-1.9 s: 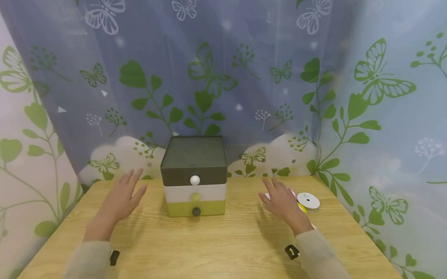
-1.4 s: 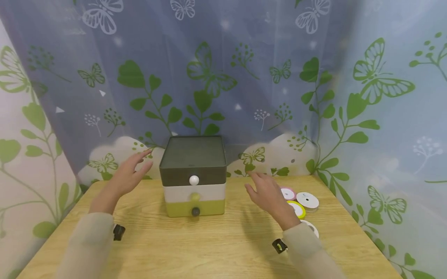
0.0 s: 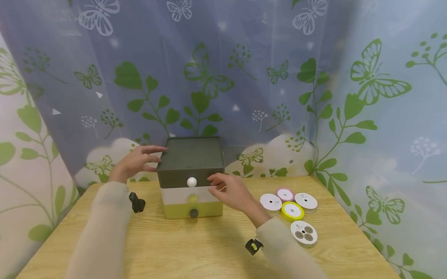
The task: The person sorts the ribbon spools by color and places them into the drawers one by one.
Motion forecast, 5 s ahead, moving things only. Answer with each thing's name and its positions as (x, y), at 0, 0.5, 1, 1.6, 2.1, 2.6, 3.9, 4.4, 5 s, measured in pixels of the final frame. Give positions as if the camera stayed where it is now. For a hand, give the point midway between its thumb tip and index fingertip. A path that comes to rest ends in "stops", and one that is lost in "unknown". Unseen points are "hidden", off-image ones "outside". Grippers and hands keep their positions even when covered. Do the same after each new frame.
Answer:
dark green drawer with white knob: (191, 177) (191, 177) (191, 177) (191, 179) (191, 180) (190, 183) (190, 190) (190, 192) (189, 195)
right hand: (209, 182) (199, 182) (193, 182) (192, 180) (192, 183) (191, 188) (191, 200) (192, 204) (190, 210)

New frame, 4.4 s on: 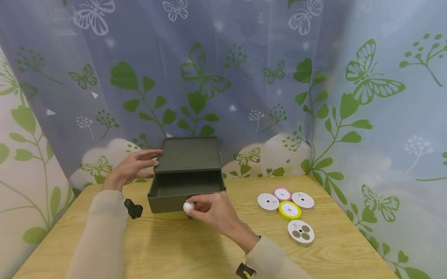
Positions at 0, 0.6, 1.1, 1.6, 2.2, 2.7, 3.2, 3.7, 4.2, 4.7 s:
dark green drawer with white knob: (187, 192) (186, 195) (185, 198) (186, 200) (187, 202) (187, 202) (186, 204) stops
right hand: (189, 204) (187, 210) (185, 215) (187, 219) (188, 221) (187, 222) (187, 227) (187, 231) stops

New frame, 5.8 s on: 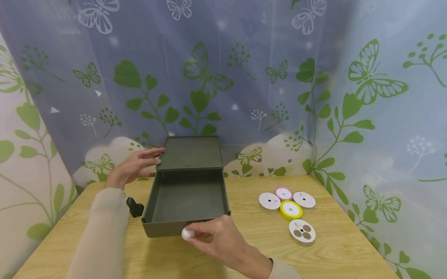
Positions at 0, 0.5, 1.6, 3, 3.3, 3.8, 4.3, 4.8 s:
right hand: (188, 230) (197, 231) (272, 213) (296, 220) (299, 222) (295, 227) (291, 231) (291, 233)

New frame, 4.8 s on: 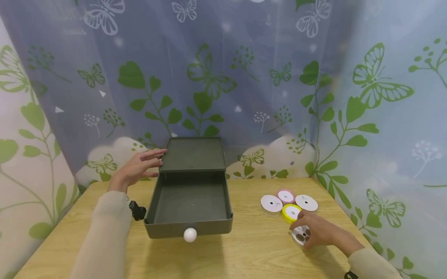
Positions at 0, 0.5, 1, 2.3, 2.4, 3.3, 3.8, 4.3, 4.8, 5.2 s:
brown ribbon spool with round cutouts: (304, 235) (304, 235) (304, 227) (277, 198) (273, 197) (250, 187) (231, 184) (214, 182) (200, 181) (186, 187)
right hand: (293, 236) (294, 234) (292, 227) (267, 200) (264, 199) (242, 190) (226, 188) (210, 186) (194, 184) (180, 190)

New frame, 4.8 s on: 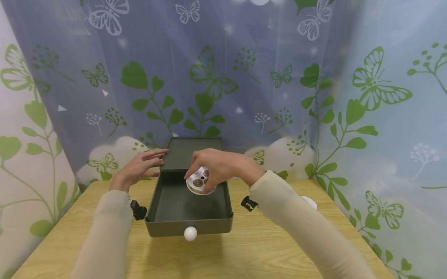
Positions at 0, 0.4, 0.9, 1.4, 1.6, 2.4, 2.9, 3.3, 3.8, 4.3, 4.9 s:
brown ribbon spool with round cutouts: (201, 180) (187, 186) (179, 191) (175, 197) (173, 200) (171, 207) stops
right hand: (195, 184) (181, 189) (175, 194) (170, 200) (169, 202) (171, 206) (173, 208) (171, 207) (183, 191) (226, 180) (256, 190)

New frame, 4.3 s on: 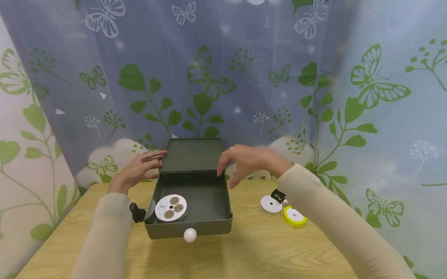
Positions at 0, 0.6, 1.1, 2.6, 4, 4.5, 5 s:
white spool of cream ribbon: (271, 205) (271, 205) (271, 205) (269, 200) (257, 175) (246, 172) (233, 173)
right hand: (224, 181) (255, 191) (260, 200) (264, 201) (253, 179) (243, 177) (230, 178)

